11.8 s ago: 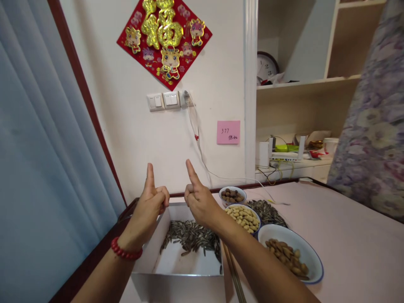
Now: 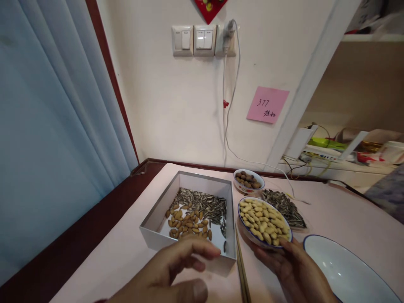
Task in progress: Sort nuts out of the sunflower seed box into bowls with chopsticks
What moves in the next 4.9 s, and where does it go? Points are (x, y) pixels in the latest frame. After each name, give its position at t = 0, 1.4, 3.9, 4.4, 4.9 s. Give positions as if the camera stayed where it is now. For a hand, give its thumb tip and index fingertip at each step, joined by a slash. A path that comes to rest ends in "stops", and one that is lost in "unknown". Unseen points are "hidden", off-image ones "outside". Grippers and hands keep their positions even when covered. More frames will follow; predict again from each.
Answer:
medium blue-rimmed enamel bowl: (264, 225) (198, 187) (260, 236) stops
small patterned enamel bowl: (249, 182) (249, 182) (249, 182) (248, 180) (253, 164)
right hand: (276, 234)/(271, 222) (208, 171)/(200, 174) (273, 180)/(270, 180) (251, 177)/(253, 181) (262, 163)/(258, 167)

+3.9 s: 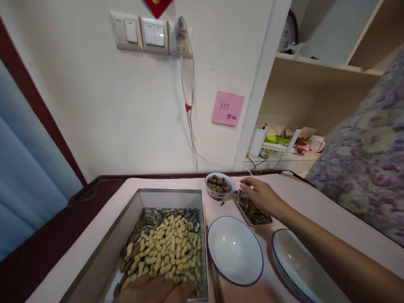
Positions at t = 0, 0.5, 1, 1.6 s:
small patterned enamel bowl: (220, 186) (219, 186) (221, 172) (162, 193)
right hand: (241, 185)/(239, 184) (222, 182)/(225, 186) (229, 168)/(227, 173) (184, 183)/(169, 171)

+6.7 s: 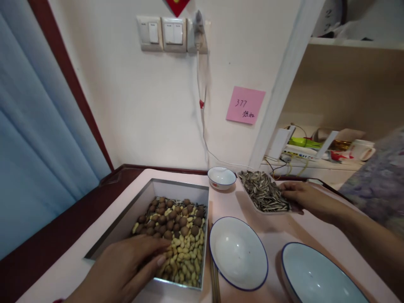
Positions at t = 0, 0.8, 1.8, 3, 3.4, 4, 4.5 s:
small patterned enamel bowl: (222, 178) (222, 178) (222, 178) (219, 178) (219, 179) (224, 191) (228, 202)
clear plastic tray: (263, 193) (152, 196) (262, 187) hidden hidden hidden (266, 221)
left hand: (164, 257)/(170, 244) (108, 234)/(126, 213) (127, 271)/(142, 248) unknown
right hand: (280, 196)/(281, 197) (189, 186)/(184, 188) (279, 185)/(278, 190) (222, 190)/(223, 186) (224, 193)/(224, 187) (231, 204)/(231, 206) (238, 270)/(230, 252)

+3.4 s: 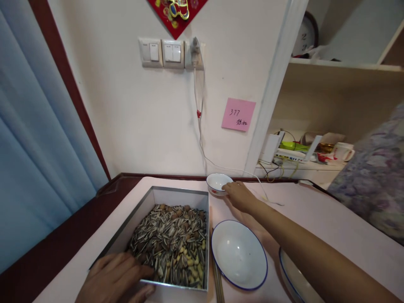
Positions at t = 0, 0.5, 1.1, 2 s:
medium blue-rimmed enamel bowl: (239, 254) (239, 254) (235, 253) (237, 247)
small patterned enamel bowl: (219, 184) (224, 196) (229, 205) (229, 205)
right hand: (225, 197)/(224, 192) (232, 208)/(232, 210) (242, 271)/(234, 255) unknown

